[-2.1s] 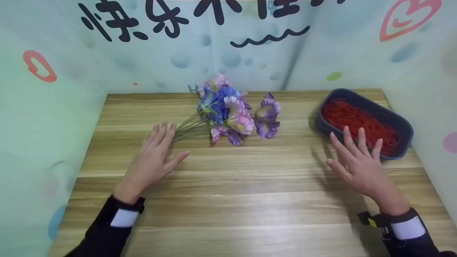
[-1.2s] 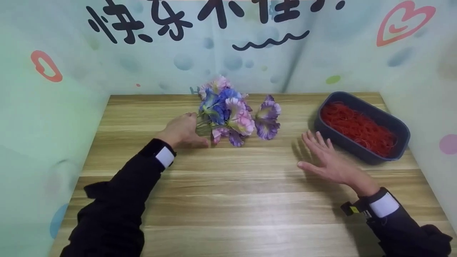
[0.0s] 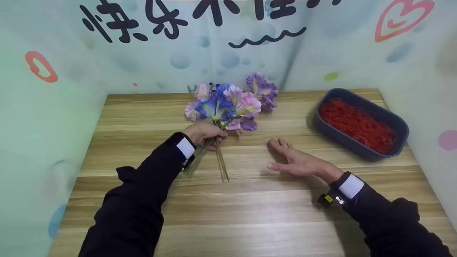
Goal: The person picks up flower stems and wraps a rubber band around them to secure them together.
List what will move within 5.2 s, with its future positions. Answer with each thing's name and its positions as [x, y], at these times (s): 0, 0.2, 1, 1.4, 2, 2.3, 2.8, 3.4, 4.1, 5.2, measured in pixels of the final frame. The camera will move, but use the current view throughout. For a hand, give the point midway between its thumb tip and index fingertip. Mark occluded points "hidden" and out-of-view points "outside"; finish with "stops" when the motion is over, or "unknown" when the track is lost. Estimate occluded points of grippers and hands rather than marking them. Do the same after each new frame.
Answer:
bunch of purple, pink and blue artificial flowers: [224, 111] [225, 111] [218, 96] [221, 98] [205, 112] [197, 116] [189, 113] [187, 112] [176, 109] [174, 111]
left hand: [225, 132] [230, 131] [235, 112] [244, 118] [237, 128] [235, 122] [225, 113] [223, 108] [211, 105] [206, 110]
right hand: [268, 147] [266, 149] [249, 157] [241, 158] [242, 163] [248, 167] [255, 145] [253, 154] [312, 122] [354, 125]

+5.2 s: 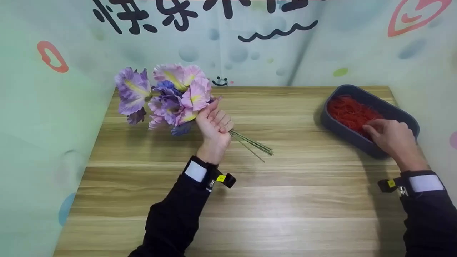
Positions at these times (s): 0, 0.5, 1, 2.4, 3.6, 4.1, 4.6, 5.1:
bunch of purple, pink and blue artificial flowers: [182, 103] [182, 103] [184, 103] [186, 103] [198, 105] [201, 105] [200, 104] [182, 103]
red rubber band: hidden hidden hidden [290, 153] [273, 156] [262, 149] [255, 141] [251, 144]
left hand: [214, 103] [214, 102] [216, 101] [219, 99] [226, 109] [229, 111] [229, 109] [215, 101]
right hand: [363, 122] [369, 115] [377, 107] [292, 144] [269, 143] [259, 137] [255, 133] [246, 157]

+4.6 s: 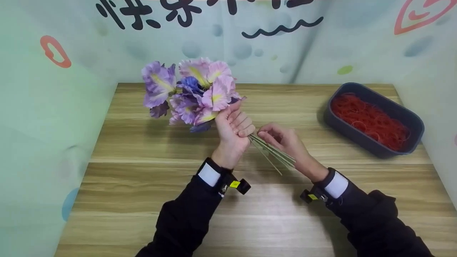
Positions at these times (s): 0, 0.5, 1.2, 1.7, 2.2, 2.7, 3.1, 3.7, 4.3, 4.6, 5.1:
bunch of purple, pink and blue artificial flowers: [204, 101] [185, 100] [183, 100] [194, 100] [201, 97] [198, 95] [190, 91] [181, 92] [179, 91] stops
red rubber band: [258, 139] [253, 142] [258, 137] [265, 133] [266, 139] [262, 148] [254, 143] stops
left hand: [233, 107] [218, 98] [214, 102] [220, 106] [229, 106] [225, 104] [218, 98] [214, 97] stops
right hand: [258, 131] [248, 155] [264, 139] [274, 115] [262, 119] [250, 136] [245, 146] [244, 157] [247, 158] [251, 156] [257, 153]

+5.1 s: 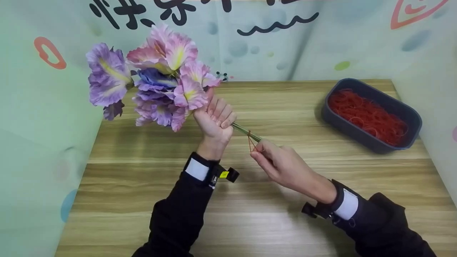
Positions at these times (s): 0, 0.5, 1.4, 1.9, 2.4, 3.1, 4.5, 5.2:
bunch of purple, pink and blue artificial flowers: [172, 89] [167, 92] [168, 96] [172, 95] [186, 95] [197, 96] [190, 97] [193, 98]
red rubber band: [251, 141] [251, 140] [261, 141] [262, 141] [262, 146] [261, 149] [258, 141] [260, 147]
left hand: [208, 97] [204, 98] [203, 100] [206, 100] [215, 102] [225, 106] stops
right hand: [253, 151] [263, 148] [278, 142] [278, 142] [269, 142] [258, 138] [263, 121] [251, 135]

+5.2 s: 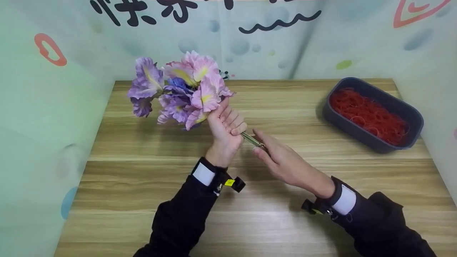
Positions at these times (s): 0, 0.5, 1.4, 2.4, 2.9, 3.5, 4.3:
bunch of purple, pink and blue artificial flowers: [194, 96] [199, 101] [218, 108] [250, 99] [256, 111] [255, 117] hidden
red rubber band: [261, 146] [255, 152] [261, 169] [268, 167] [264, 175] [261, 177] hidden
left hand: [223, 104] [225, 109] [240, 120] [262, 136] [262, 145] [259, 148] unknown
right hand: [252, 133] [254, 155] [261, 173] [263, 170] [259, 177] [259, 180] unknown

